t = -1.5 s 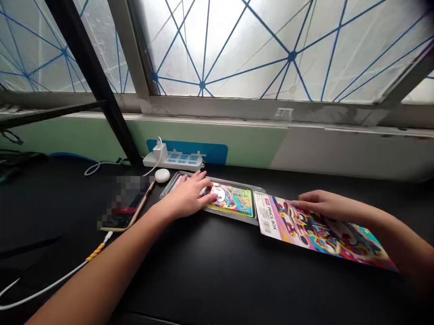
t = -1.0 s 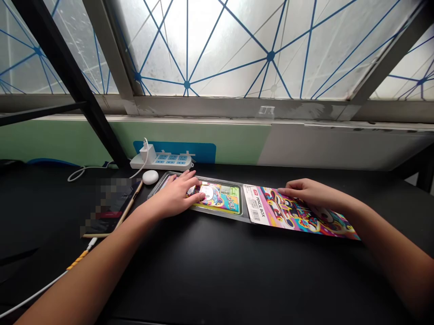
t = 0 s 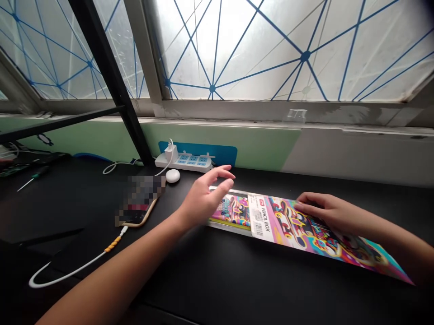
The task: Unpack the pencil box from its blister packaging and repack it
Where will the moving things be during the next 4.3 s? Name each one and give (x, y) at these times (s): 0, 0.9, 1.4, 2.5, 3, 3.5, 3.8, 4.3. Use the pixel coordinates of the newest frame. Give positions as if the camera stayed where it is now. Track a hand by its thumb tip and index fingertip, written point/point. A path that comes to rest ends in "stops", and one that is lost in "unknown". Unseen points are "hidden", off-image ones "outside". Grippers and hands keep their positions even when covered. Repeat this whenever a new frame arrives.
colorful printed backing card: (302, 219) (261, 215) (264, 216) (256, 226) (269, 207) (265, 191) (253, 194) (254, 204)
clear plastic blister tray: (244, 215) hidden hidden (259, 211) (269, 208) (265, 201) (254, 206) hidden
green cartoon pencil box: (236, 211) hidden hidden (254, 206) (266, 206) (265, 201) (254, 205) hidden
left hand: (232, 181)/(236, 182) (213, 189)/(216, 172) (214, 179)/(214, 175) (232, 220)/(234, 183) (240, 219)/(245, 184) (233, 201)/(227, 183) (224, 209)/(225, 195) (246, 228)/(237, 186)

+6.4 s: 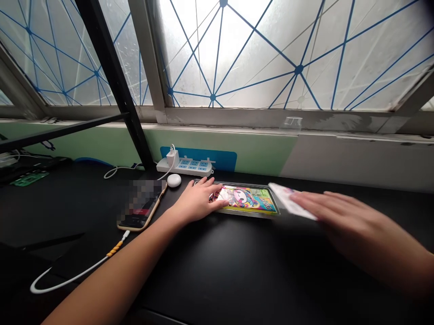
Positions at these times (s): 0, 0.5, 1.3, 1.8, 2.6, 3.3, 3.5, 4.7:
colorful printed backing card: (322, 209) (263, 252) (264, 249) (256, 226) stops
clear plastic blister tray: (234, 200) (251, 205) (257, 207) (257, 207) (253, 204) (257, 205) stops
green cartoon pencil box: (236, 198) (248, 203) (254, 206) (251, 204) (248, 202) (264, 234) (257, 253) (269, 264)
left hand: (229, 202)/(223, 188) (232, 205)/(229, 189) (235, 208)/(236, 195) (239, 237)/(237, 195) (240, 233)/(237, 190) (219, 226)/(234, 222) (209, 254)/(225, 251) (219, 271)/(202, 213)
right hand: (325, 220)/(291, 203) (215, 281)/(209, 238) (221, 275)/(212, 252) (252, 214)/(253, 220) (261, 209)/(264, 196) (326, 262)/(316, 241) (319, 291)/(298, 273) (317, 238)/(314, 226)

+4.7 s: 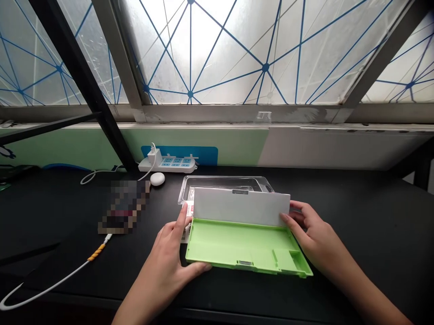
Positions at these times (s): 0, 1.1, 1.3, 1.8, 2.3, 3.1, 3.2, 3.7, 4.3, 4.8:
green cartoon pencil box: (244, 242) (248, 243) (241, 238) (233, 237) (228, 230) (233, 233) (233, 233) (232, 230) (235, 210) (224, 185)
left hand: (201, 255)/(183, 205) (203, 252)/(198, 230) (200, 243)/(191, 216) (202, 251)/(187, 208) (199, 243)/(184, 203) (190, 250)/(190, 211) (192, 250)/(191, 210) (176, 239)/(188, 215) (200, 227)/(190, 185) (202, 191)/(190, 175)
right hand: (282, 214)/(281, 206) (295, 245)/(289, 242) (280, 237)/(280, 229) (243, 230)/(237, 218) (229, 214)/(227, 213) (291, 273)/(279, 240) (289, 265)/(278, 219) (289, 237)/(279, 228) (286, 232)/(282, 208) (256, 195)/(254, 183)

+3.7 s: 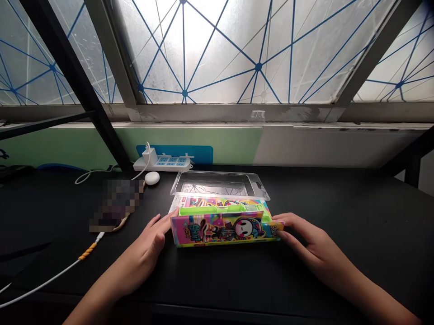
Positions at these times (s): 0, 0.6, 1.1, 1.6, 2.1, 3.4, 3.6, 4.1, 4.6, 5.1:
colorful printed backing card: (218, 203) (218, 203) (218, 203) (218, 203) (224, 211) (272, 210) (281, 211) (293, 206) (289, 205) (274, 210)
clear plastic blister tray: (218, 185) (218, 185) (218, 185) (218, 185) (210, 174) (210, 193) (212, 195) (217, 196) (214, 197) (229, 184)
green cartoon pencil box: (224, 227) (226, 206) (218, 182) (221, 184) (206, 182) (203, 203) (206, 206) (209, 203) (207, 203) (219, 206)
left hand: (166, 235)/(181, 212) (190, 223)/(182, 182) (196, 188)/(184, 173) (205, 195)/(204, 173) (200, 192)/(193, 178) (207, 205)/(208, 193) (208, 207)/(208, 195) (203, 208)/(204, 193) (203, 208)/(205, 193) (211, 197)/(216, 193)
right hand: (280, 233)/(271, 225) (276, 228)/(273, 205) (249, 192)/(248, 181) (242, 232)/(232, 213) (242, 225)/(242, 225) (251, 193)/(255, 200) (257, 197)/(267, 208) (267, 192)/(281, 200) (266, 189)/(277, 198) (258, 193)/(267, 204)

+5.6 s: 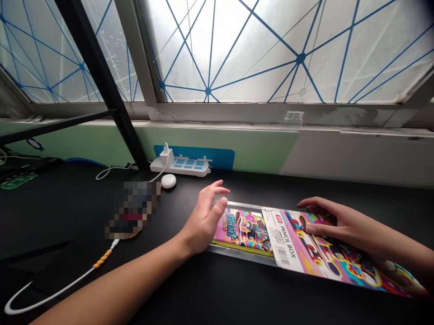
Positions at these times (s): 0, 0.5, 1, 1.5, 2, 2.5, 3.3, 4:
colorful printed backing card: (332, 251) (275, 241) (272, 238) (265, 222) (255, 244) (263, 221) (257, 205) (269, 216)
clear plastic blister tray: (261, 235) (262, 227) (264, 220) (265, 213) (255, 226) (262, 221) (257, 217) hidden
green cartoon pencil box: (248, 230) (252, 224) (257, 218) (261, 212) (252, 221) (259, 220) (257, 215) hidden
left hand: (224, 198)/(229, 194) (223, 200)/(228, 192) (225, 214)/(224, 197) (223, 211)/(216, 215) (227, 224)/(226, 201) (228, 235)/(237, 201) (225, 216)/(224, 205) (232, 234)/(228, 192)
right hand: (304, 223)/(297, 210) (223, 213)/(229, 207) (295, 223)/(291, 214) (309, 225)/(329, 233) (304, 251)/(280, 226) (290, 223)/(288, 196) (300, 229)/(290, 215) (265, 251)/(251, 219)

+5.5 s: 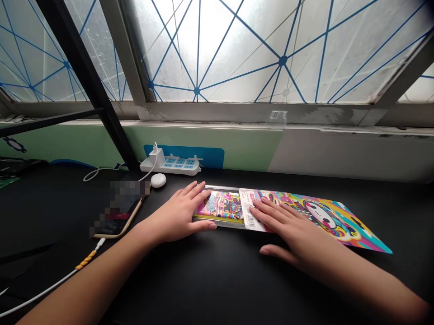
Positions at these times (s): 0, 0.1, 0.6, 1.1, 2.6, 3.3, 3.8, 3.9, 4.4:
colorful printed backing card: (305, 217) (323, 220) (316, 225) (354, 223) (244, 247) (238, 246) stops
clear plastic blister tray: (234, 209) (238, 209) (218, 208) (209, 200) (240, 207) (233, 204) stops
green cartoon pencil box: (225, 206) (231, 207) (217, 207) (207, 198) (237, 204) (232, 202) (230, 200) (229, 199) (227, 192)
left hand: (216, 227)/(212, 192) (216, 226)/(211, 192) (222, 230)/(221, 196) (211, 218)/(212, 192) (233, 208)/(238, 201) (233, 206)/(237, 196) (223, 199)/(221, 190) (216, 195)/(212, 183) (202, 197)/(202, 184)
right hand: (264, 246)/(251, 209) (280, 240)/(264, 214) (268, 230)/(251, 212) (305, 219)/(276, 211) (203, 262)/(190, 252) (239, 196)/(246, 194) (238, 211)/(244, 194) (239, 211)/(245, 193) (249, 201)/(251, 190)

